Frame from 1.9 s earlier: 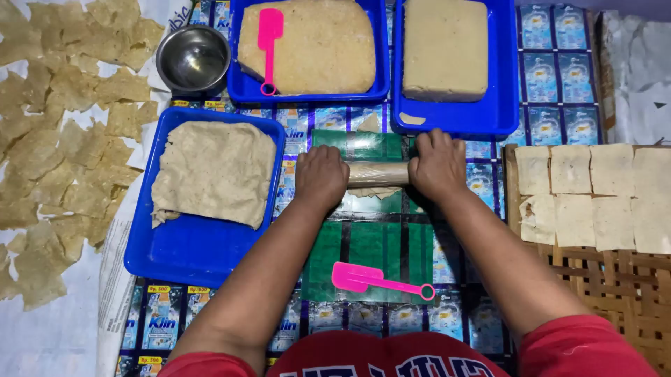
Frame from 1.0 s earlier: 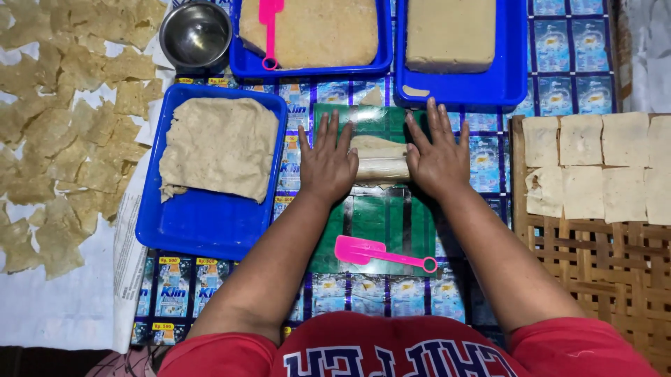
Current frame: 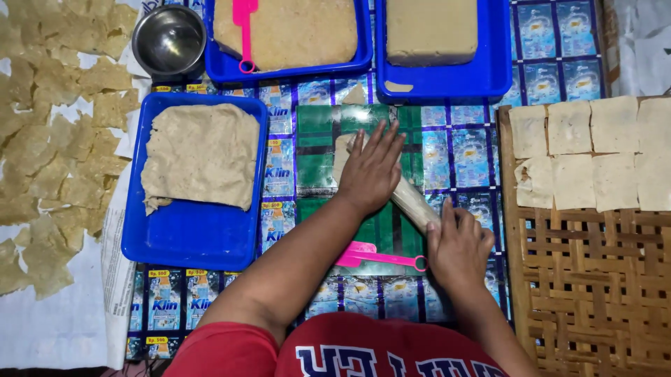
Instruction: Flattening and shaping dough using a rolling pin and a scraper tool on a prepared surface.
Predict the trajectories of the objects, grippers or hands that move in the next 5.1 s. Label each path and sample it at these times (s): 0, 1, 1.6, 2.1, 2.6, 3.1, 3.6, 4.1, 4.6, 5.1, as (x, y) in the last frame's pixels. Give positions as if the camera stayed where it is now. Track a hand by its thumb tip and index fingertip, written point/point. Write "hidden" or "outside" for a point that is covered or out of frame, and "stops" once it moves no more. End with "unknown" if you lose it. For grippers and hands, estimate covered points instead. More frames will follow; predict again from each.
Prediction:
wooden rolling pin: (404, 195) (350, 157) (350, 172) (383, 195) (399, 198) (431, 191) (353, 174) (355, 138) (359, 172) (360, 183)
left hand: (399, 163)/(404, 134) (331, 131)/(322, 106) (331, 172)/(323, 145) (357, 163)/(352, 163) (395, 184)/(393, 150) (454, 154)/(448, 126) (327, 171)/(316, 149) (324, 103)/(305, 68) (329, 175)/(324, 149) (328, 157)/(320, 132)
right hand: (430, 227)/(446, 202) (376, 124)/(380, 93) (375, 173)/(378, 143) (413, 218)/(414, 183) (428, 248)/(437, 215) (436, 235)/(461, 206) (373, 186)/(374, 155) (372, 99)/(382, 61) (378, 181)/(377, 150) (378, 151)/(381, 125)

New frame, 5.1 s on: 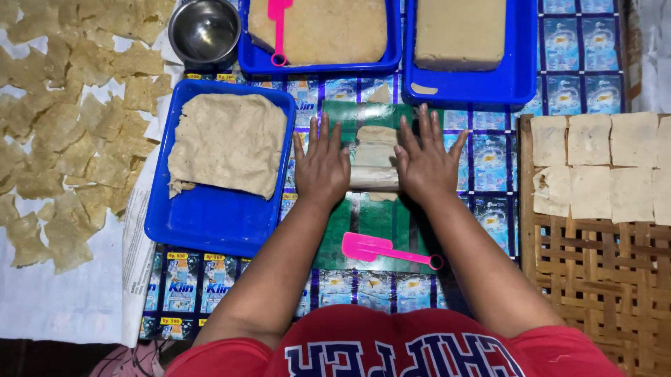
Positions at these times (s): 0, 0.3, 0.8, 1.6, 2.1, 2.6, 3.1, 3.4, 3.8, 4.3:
wooden rolling pin: (375, 177) (374, 190) (336, 161) (314, 170) (316, 164) (318, 161) (318, 163) stops
pink plastic scraper: (389, 252) (389, 252) (383, 258) (421, 226) (421, 197) (431, 163) (473, 190) (457, 184) (422, 183) (395, 220)
left hand: (345, 149)/(339, 124) (354, 178)/(342, 151) (337, 202)/(313, 174) (331, 222)/(329, 192) stops
right hand: (397, 146)/(401, 120) (392, 177)/(399, 147) (379, 276)/(381, 243) (418, 236)/(426, 237) (419, 208)/(429, 204) (430, 169)/(438, 169) (467, 189)/(467, 192) (452, 186)/(453, 188) (414, 185)/(417, 188) (394, 232)/(404, 230)

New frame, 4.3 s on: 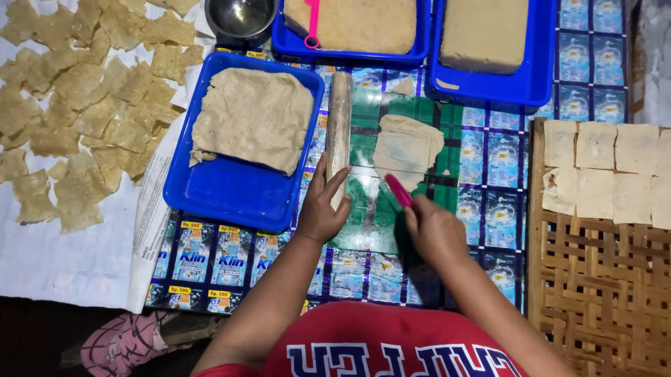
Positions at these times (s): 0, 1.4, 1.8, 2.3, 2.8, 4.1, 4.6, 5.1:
pink plastic scraper: (407, 202) (385, 168) (456, 157) (491, 153) (469, 145) (460, 181) (464, 133) (461, 189)
right hand: (405, 213)/(415, 213) (381, 168)/(391, 169) (452, 170)/(455, 162) (484, 155)/(485, 154) (462, 151)/(465, 150) (451, 180)/(448, 174) (459, 127)/(463, 134) (453, 183)/(460, 192)

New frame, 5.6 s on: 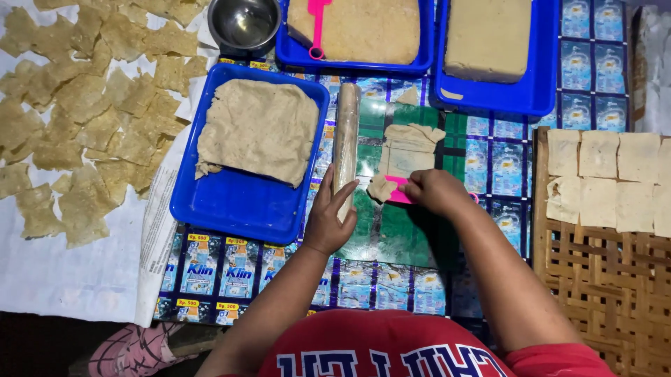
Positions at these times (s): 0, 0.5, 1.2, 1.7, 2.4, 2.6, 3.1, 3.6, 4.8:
pink plastic scraper: (414, 192) (447, 142) (444, 195) (427, 184) (417, 181) (432, 179) (438, 186) (452, 163) (452, 163)
thin dough square: hidden hidden (417, 169) (417, 166) (406, 174) (410, 172) (413, 156) (462, 193) outside
left hand: (353, 208)/(359, 181) (355, 207)/(360, 180) (392, 185)/(402, 171) (405, 153)/(412, 160) (398, 142)/(406, 158) (412, 161)/(410, 157) (404, 158)/(407, 153) (438, 173)/(443, 165) outside
right hand: (407, 189)/(413, 196) (445, 149)/(440, 133) (432, 193)/(433, 202) (426, 198)/(430, 200) (417, 206)/(427, 181) (429, 202)/(440, 181) (426, 197)/(431, 186) (480, 196)/(465, 183) outside

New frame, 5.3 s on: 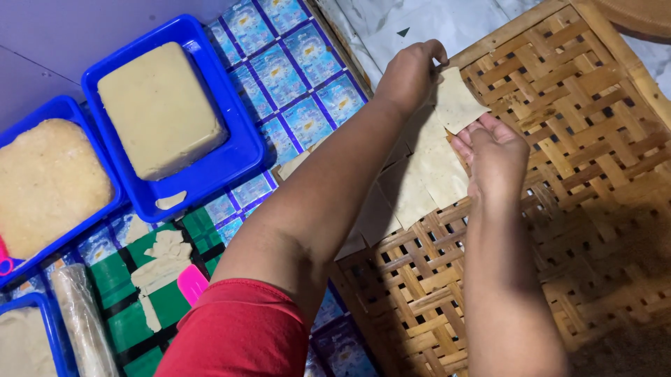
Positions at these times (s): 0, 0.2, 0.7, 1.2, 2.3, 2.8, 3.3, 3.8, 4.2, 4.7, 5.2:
wooden rolling pin: (86, 331) (86, 331) (86, 331) (86, 331) (100, 335) (98, 337) (117, 323) (120, 321) (108, 327) (100, 329) (100, 329)
pink plastic scraper: (195, 286) (195, 286) (195, 286) (195, 286) (237, 228) (172, 289) (165, 356) (197, 293) (231, 287) (235, 254) (198, 277)
flattened piece of dough: (163, 263) (163, 263) (163, 263) (163, 263) (185, 255) (147, 294) (156, 296) (154, 295) (154, 298) (158, 294) (136, 314)
thin dough square: (458, 102) (460, 100) (457, 101) (435, 137) hidden hidden hidden hidden hidden hidden hidden
left hand: (437, 79)/(442, 65) (437, 77)/(443, 70) (431, 74)/(435, 55) (306, 295)/(313, 277) outside/(102, 363) outside/(90, 366) (147, 361)/(96, 348) (153, 359)/(100, 347) (136, 359)/(108, 326) (166, 290)/(174, 267) (144, 323)/(123, 284)
right hand: (478, 129)/(482, 119) (477, 131)/(484, 120) (481, 134)/(485, 121) (352, 276)/(341, 268) (245, 233)/(256, 234) (204, 283)/(180, 274) (199, 346)/(177, 335) (213, 301)/(217, 288) (247, 292)/(254, 282) (252, 254)/(255, 249) (235, 283)/(207, 265)

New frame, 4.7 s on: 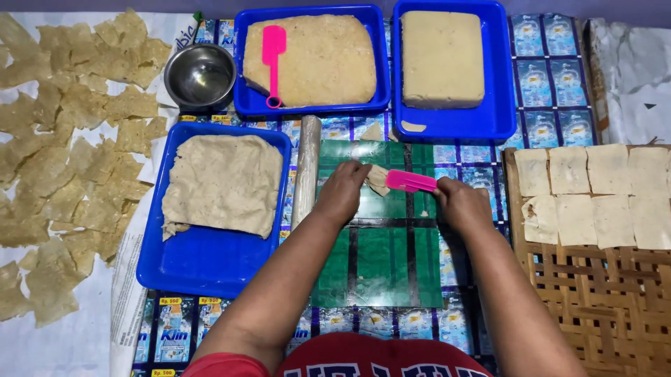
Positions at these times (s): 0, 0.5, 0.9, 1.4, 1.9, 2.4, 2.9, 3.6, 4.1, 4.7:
wooden rolling pin: (306, 180) (306, 180) (298, 183) (329, 200) (375, 169) (375, 172) (378, 185) (371, 203) (379, 222) (413, 203)
pink plastic scraper: (428, 184) (401, 185) (465, 216) (469, 233) stops
flattened piece of dough: (377, 179) (368, 186) (379, 194) stops
left hand: (356, 182)/(371, 168) (338, 197)/(346, 157) (287, 188)/(282, 169) (330, 226)/(312, 204) (369, 158)/(359, 158) (350, 145)/(340, 141) (350, 159)/(345, 138) (347, 204)/(342, 182) (388, 193)/(399, 166) (414, 168)/(410, 146)
right hand: (439, 193)/(438, 190) (419, 207)/(406, 180) (467, 235)/(471, 213) (418, 193)/(417, 171) (401, 151)/(412, 155) (404, 151)/(417, 141) (411, 154)/(412, 120) (390, 218)/(396, 182) (389, 260)/(402, 234) (439, 240)/(447, 213)

